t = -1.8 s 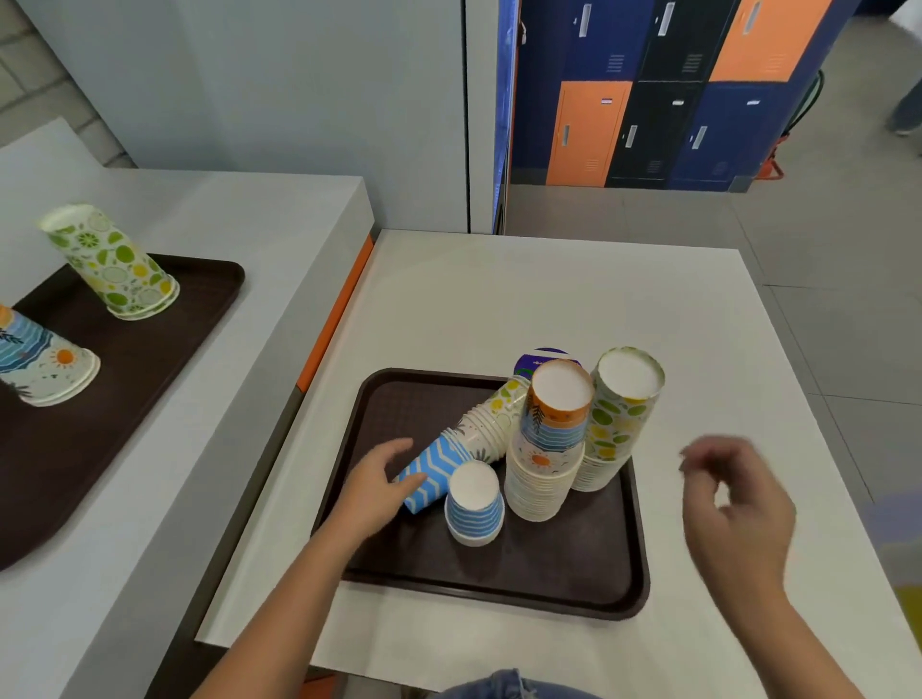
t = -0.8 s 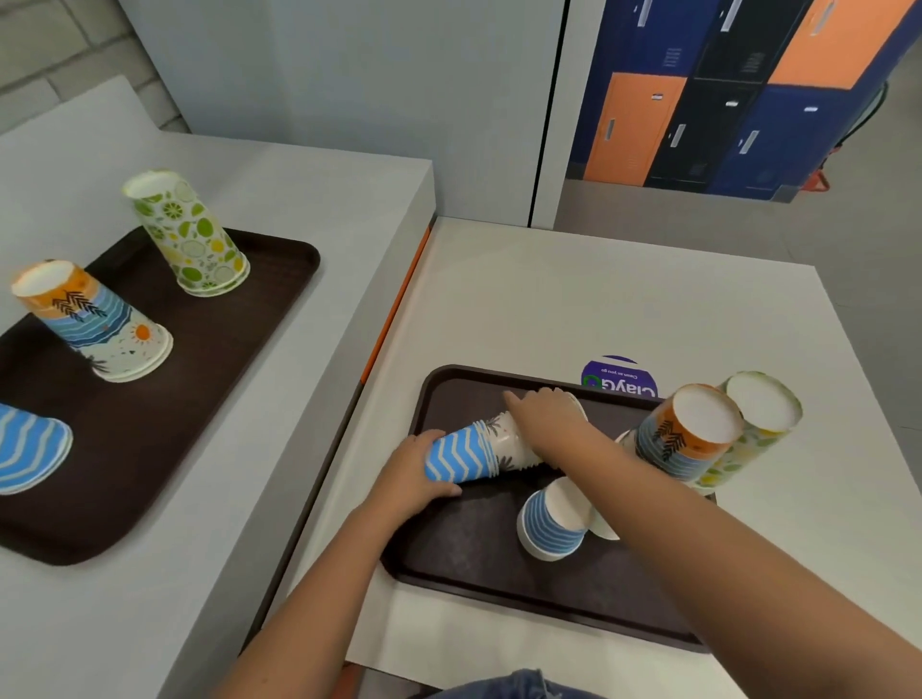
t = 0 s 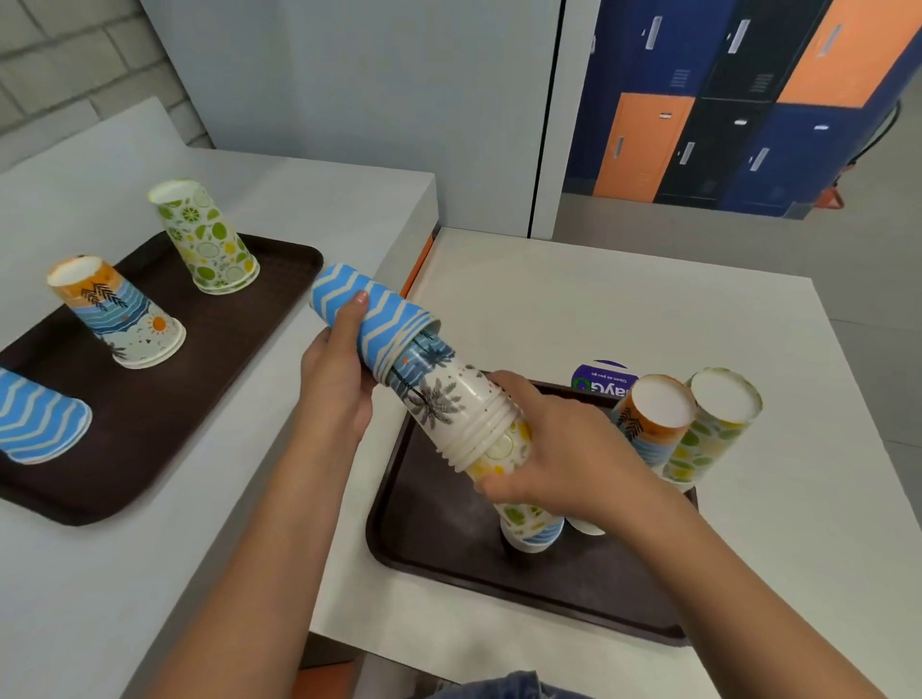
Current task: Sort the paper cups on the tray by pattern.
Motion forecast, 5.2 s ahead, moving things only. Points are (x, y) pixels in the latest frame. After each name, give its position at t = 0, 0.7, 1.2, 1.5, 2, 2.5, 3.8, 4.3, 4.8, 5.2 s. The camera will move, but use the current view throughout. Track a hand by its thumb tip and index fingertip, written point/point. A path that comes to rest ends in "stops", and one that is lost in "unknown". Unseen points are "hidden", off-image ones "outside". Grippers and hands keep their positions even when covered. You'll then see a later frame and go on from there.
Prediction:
blue wavy cup stack: (369, 317) (538, 487) (546, 499) (546, 499) (546, 499) (546, 499) (546, 499) (486, 459) (479, 423) (481, 378)
blue wavy cup stack: (533, 538) (533, 538) (533, 538) (533, 538) (533, 538) (533, 538) (533, 538) (533, 538) (533, 538) (487, 464)
beach pattern cup stack: (452, 399) (627, 385) (559, 424) (533, 418) (526, 335) (569, 318) (607, 387) stops
lime pattern cup stack: (514, 483) (712, 533) (645, 558) (632, 544) (728, 502) (859, 381) (679, 410) stops
left hand: (368, 299)/(377, 305) (565, 514)/(533, 457) (483, 422)/(431, 383) (560, 395)/(548, 375) (543, 285)/(535, 287) (608, 285)/(560, 266) (491, 447)/(461, 412) (410, 482)/(411, 464) (418, 477)/(417, 449) (511, 488)/(487, 438)
right hand: (474, 483)/(478, 371) (661, 550)/(689, 404) (602, 568)/(636, 415) (587, 563)/(642, 392) (707, 570)/(705, 428) (812, 439)/(850, 330) (617, 522)/(616, 502) (461, 482)/(490, 433) (459, 437)/(498, 401) (459, 387)/(505, 358)

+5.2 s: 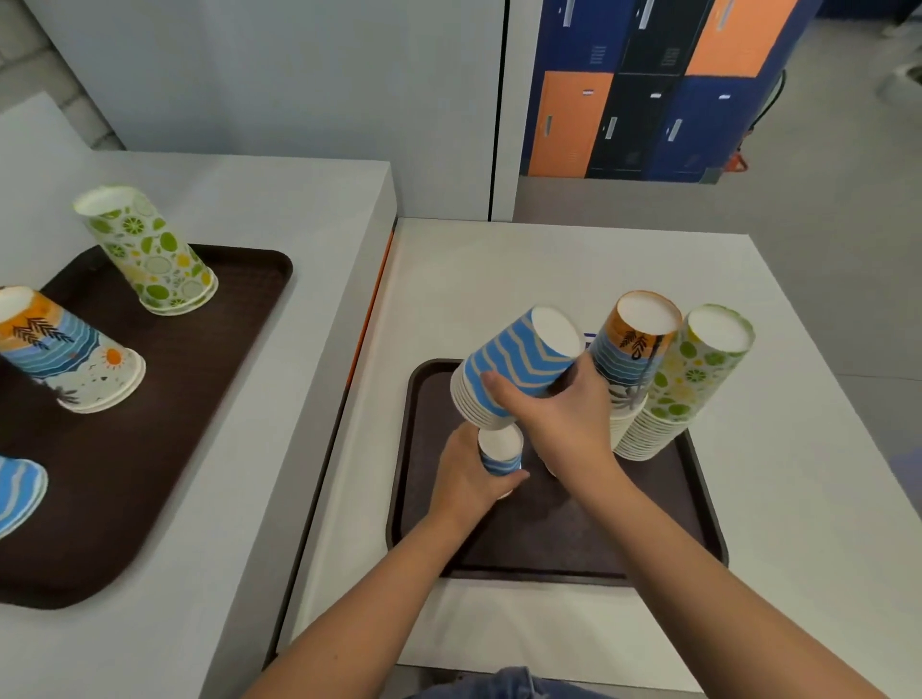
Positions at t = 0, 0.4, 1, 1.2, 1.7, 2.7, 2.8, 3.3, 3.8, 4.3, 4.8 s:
blue wavy cup stack: (516, 366) (511, 357) (383, 299) (267, 280) outside outside stops
blue wavy cup stack: (501, 453) (486, 454) (184, 451) outside outside hidden hidden hidden hidden hidden hidden
beach pattern cup stack: (631, 350) (631, 350) (631, 350) (631, 350) (631, 350) (631, 350) (631, 350) (631, 350) (558, 342) (526, 353) (545, 319)
beach pattern cup stack: (587, 435) (587, 435) (587, 435) (587, 435) (587, 435) (587, 435) (587, 435) (587, 435) (554, 434) (518, 440) (527, 436)
left hand: (535, 472)/(499, 426) (517, 453)/(472, 421) (204, 420)/(137, 422) outside outside (21, 529)/outside (182, 490)/(169, 479) (513, 451)/(513, 436) (505, 443)/(502, 426) (515, 463)/(457, 407) (540, 445)/(471, 380)
right hand: (486, 379)/(525, 343) (482, 364)/(516, 328) (366, 295)/(372, 275) (233, 267)/(248, 251) outside (85, 443)/(100, 357) (270, 438)/(262, 395) (640, 389)/(719, 319) (530, 370)/(569, 312) (501, 399)/(522, 332) (514, 357)/(536, 295)

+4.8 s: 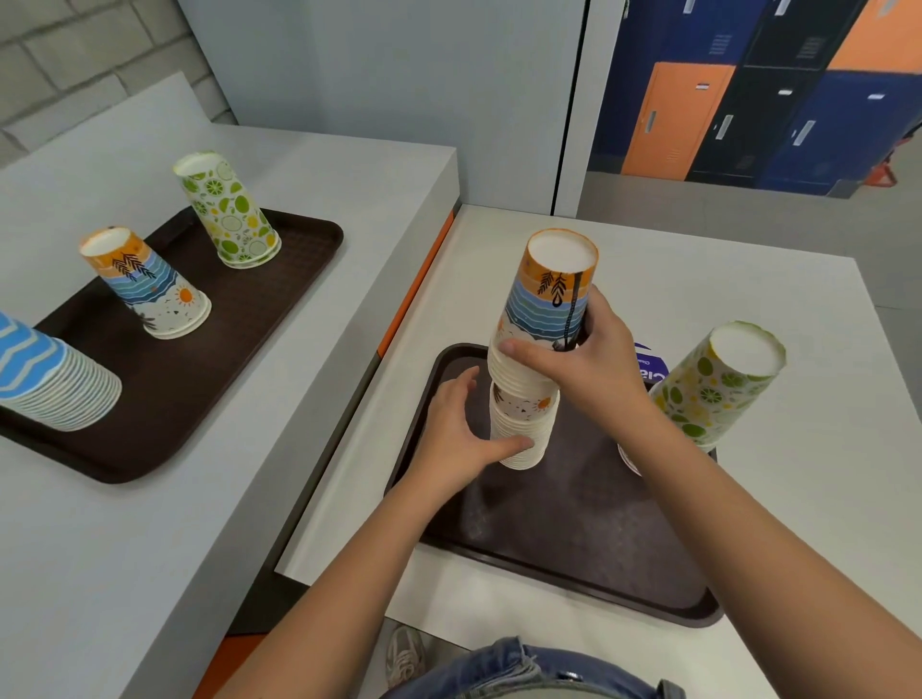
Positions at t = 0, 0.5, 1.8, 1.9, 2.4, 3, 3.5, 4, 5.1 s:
beach pattern cup stack: (543, 310) (625, 236) (298, 159) (221, 131) (45, 157) (105, 260) stops
beach pattern cup stack: (521, 427) (526, 384) outside (31, 175) (129, 287) hidden hidden hidden hidden
beach pattern cup stack: hidden hidden (514, 441) (514, 441) (514, 441) (514, 441) (514, 441) (537, 392) (617, 281)
left hand: (531, 437)/(479, 363) (564, 399)/(523, 347) (70, 155)/outside (98, 186)/(31, 177) (181, 278)/(114, 277) (258, 361)/(224, 322) (435, 400)/(430, 367) (456, 407)/(448, 377) (550, 417)/(521, 374)
right hand: (502, 342)/(538, 286) (582, 242)/(614, 216) (265, 140)/(281, 145) (188, 117)/(211, 120) (16, 192)/(71, 149) (211, 262)/(244, 181) (480, 400)/(550, 323) (494, 402)/(532, 355) (587, 273)/(629, 248)

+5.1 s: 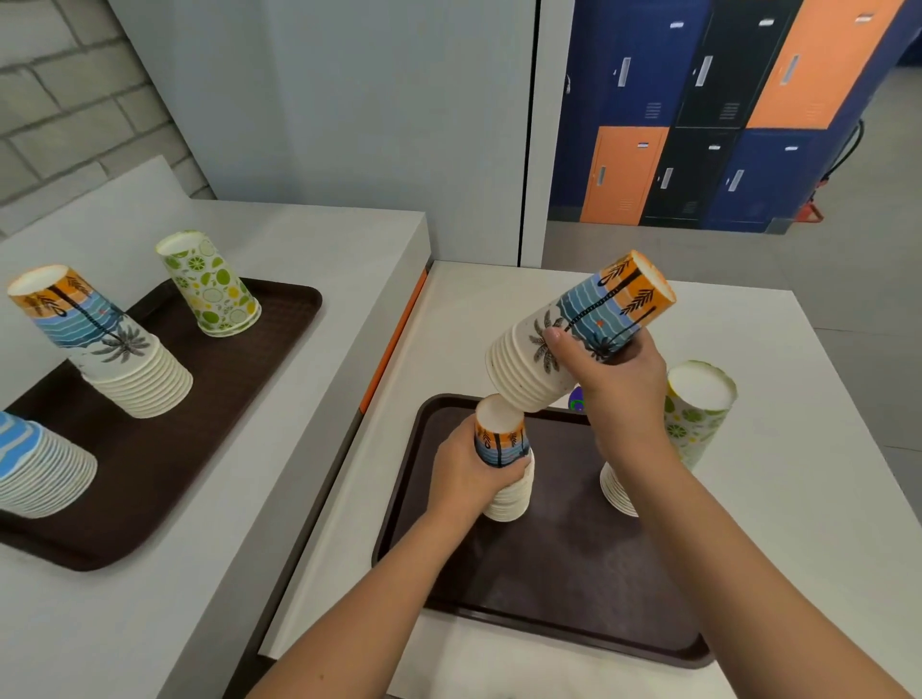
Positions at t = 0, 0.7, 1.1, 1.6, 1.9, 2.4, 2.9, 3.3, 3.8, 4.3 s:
beach pattern cup stack: (579, 331) (550, 307) (374, 291) (58, 123) outside (21, 276) stops
beach pattern cup stack: (503, 454) (432, 392) (66, 322) (34, 268) (71, 314) hidden hidden hidden hidden hidden
beach pattern cup stack: hidden (500, 474) (500, 474) (500, 474) (500, 474) (500, 474) (500, 474) (493, 466) (508, 409) (518, 368)
beach pattern cup stack: hidden hidden hidden hidden hidden hidden hidden hidden (483, 492) (479, 470)
left hand: (531, 462)/(500, 422) (454, 393)/(421, 375) (102, 303)/(48, 306) (71, 265)/(12, 258) (112, 298)/(70, 310) (192, 380)/(55, 383) (411, 462)/(378, 425) (424, 490)/(396, 460) (488, 511)/(444, 454) (505, 483)/(466, 446)
right hand: (549, 329)/(584, 304) (535, 291)/(541, 288) (356, 276)/(366, 277) (27, 122)/(80, 113) outside (101, 310)/(151, 243) (457, 466)/(499, 395) (469, 484)/(492, 427) (478, 424)/(516, 374) (503, 359)/(525, 342)

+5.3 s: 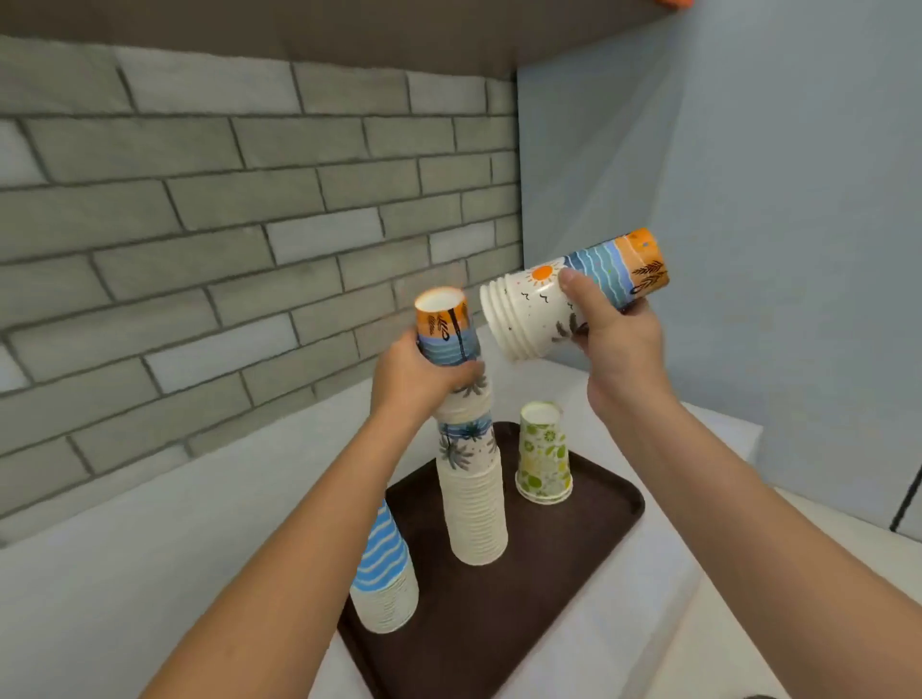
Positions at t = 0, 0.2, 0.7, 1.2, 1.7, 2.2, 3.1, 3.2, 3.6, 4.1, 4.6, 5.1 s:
beach pattern cup stack: (573, 293) (496, 281) (468, 382) (460, 382) stops
beach pattern cup stack: (452, 353) (465, 400) hidden hidden hidden hidden hidden hidden hidden hidden hidden hidden
left hand: (485, 368)/(447, 339) (498, 424)/(469, 397) (488, 442)/(413, 377) (752, 542)/(744, 517) outside outside outside outside outside outside outside outside
right hand: (562, 273)/(586, 271) (472, 271)/(499, 250) (443, 402)/(471, 358) (902, 677)/(896, 640) outside outside outside outside outside outside outside outside

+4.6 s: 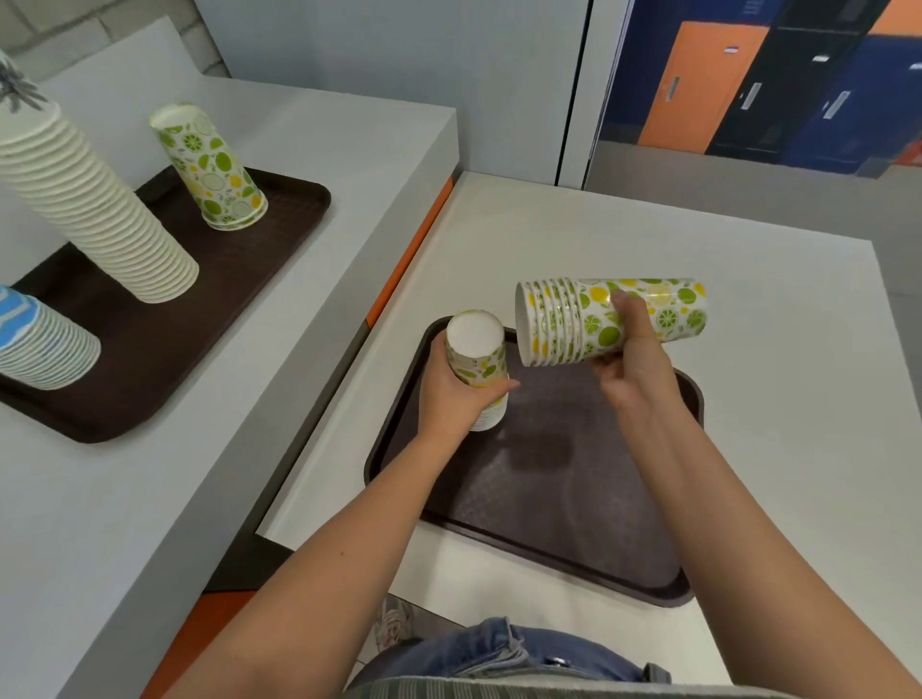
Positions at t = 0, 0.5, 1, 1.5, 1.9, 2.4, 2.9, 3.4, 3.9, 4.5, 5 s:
blue wavy cup stack: (32, 334) (32, 334) (32, 334) (32, 334) (32, 334) (32, 334) (32, 334) (32, 334) outside outside outside
lime pattern cup stack: (611, 319) (619, 339) (533, 275) (317, 62) outside outside (131, 62) (138, 73) (139, 77) (154, 82) (152, 84)
lime pattern cup stack: (477, 368) (471, 368) (329, 236) outside (135, 60) (175, 131) (192, 168) (166, 179) hidden hidden hidden
left hand: (520, 384)/(465, 327) (506, 374)/(446, 333) (381, 233)/(284, 199) outside (183, 58)/(96, 35) (223, 118)/(152, 125) (244, 155)/(135, 169) (243, 221)/(183, 194) outside outside outside
right hand: (601, 296)/(610, 300) (606, 319)/(617, 322) (517, 258)/(530, 258) (275, 41)/(321, 42) outside outside (98, 91)/(136, 39) (149, 139)/(207, 78) (60, 50)/outside (93, 60)/outside (96, 66)/(124, 11)

